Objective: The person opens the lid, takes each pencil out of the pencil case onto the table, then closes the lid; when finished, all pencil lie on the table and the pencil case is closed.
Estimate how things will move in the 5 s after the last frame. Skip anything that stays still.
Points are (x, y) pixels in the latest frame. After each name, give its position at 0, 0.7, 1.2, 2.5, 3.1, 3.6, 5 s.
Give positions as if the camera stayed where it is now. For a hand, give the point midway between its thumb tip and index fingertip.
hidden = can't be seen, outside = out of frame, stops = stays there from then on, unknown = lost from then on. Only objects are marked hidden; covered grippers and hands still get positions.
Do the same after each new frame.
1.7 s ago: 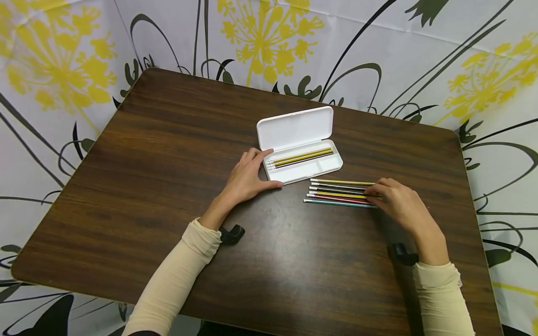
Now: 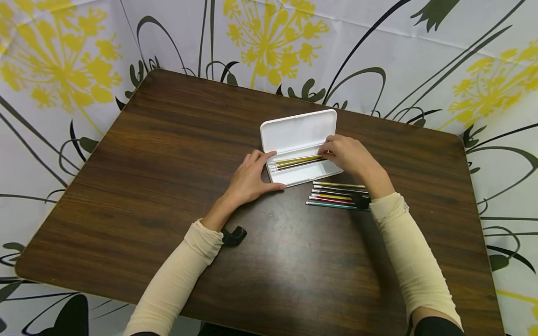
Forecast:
yellow pencil: (304, 159) (331, 163) (364, 173) (347, 191) stops
yellow pencil: (305, 161) (305, 161) (305, 161) (305, 161) (305, 161) (305, 161) (311, 151)
right hand: (311, 157) (345, 167) (376, 182) (358, 193) (317, 159) (312, 155) (325, 152)

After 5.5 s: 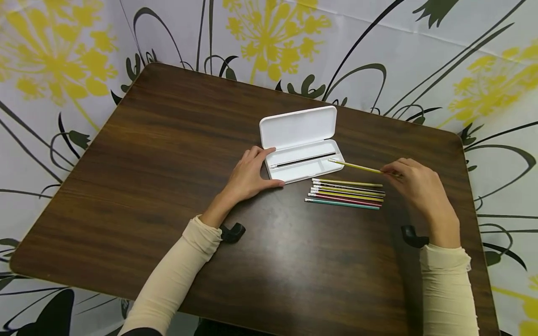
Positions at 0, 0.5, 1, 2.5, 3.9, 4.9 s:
yellow pencil: (361, 168) (347, 196) (345, 210) stops
black pencil: (304, 160) (304, 160) (304, 160) (302, 159) (378, 176) (344, 207)
right hand: (371, 176) (363, 202) (356, 214) (309, 155) (389, 187) (357, 210)

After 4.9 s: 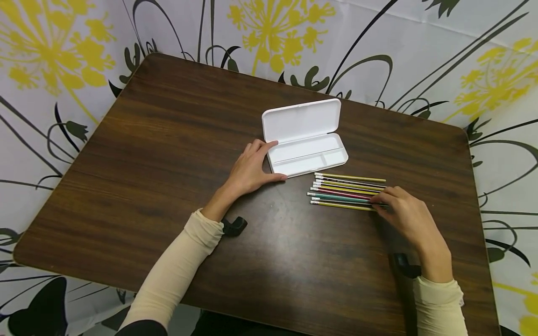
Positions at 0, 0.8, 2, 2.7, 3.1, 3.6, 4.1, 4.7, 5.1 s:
red pencil: hidden hidden (304, 158) (308, 147) (330, 158) (365, 173) (357, 175) (351, 183) (351, 183)
right hand: (361, 205) (333, 162) (318, 156) (324, 148) (347, 164) (378, 183) (373, 184) (365, 190) (363, 187)

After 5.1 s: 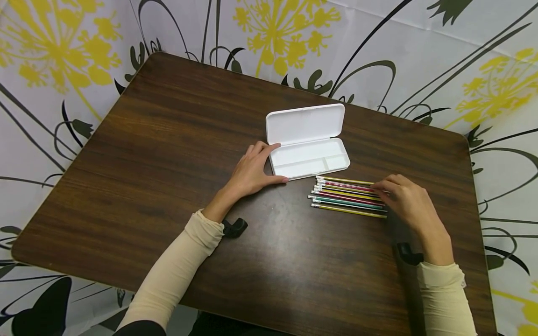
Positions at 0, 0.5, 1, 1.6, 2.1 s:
white pencil case: (308, 142) (308, 142) (307, 143) (308, 147) (307, 158)
right hand: (363, 191) (360, 186) (327, 111) (323, 118) (324, 163)

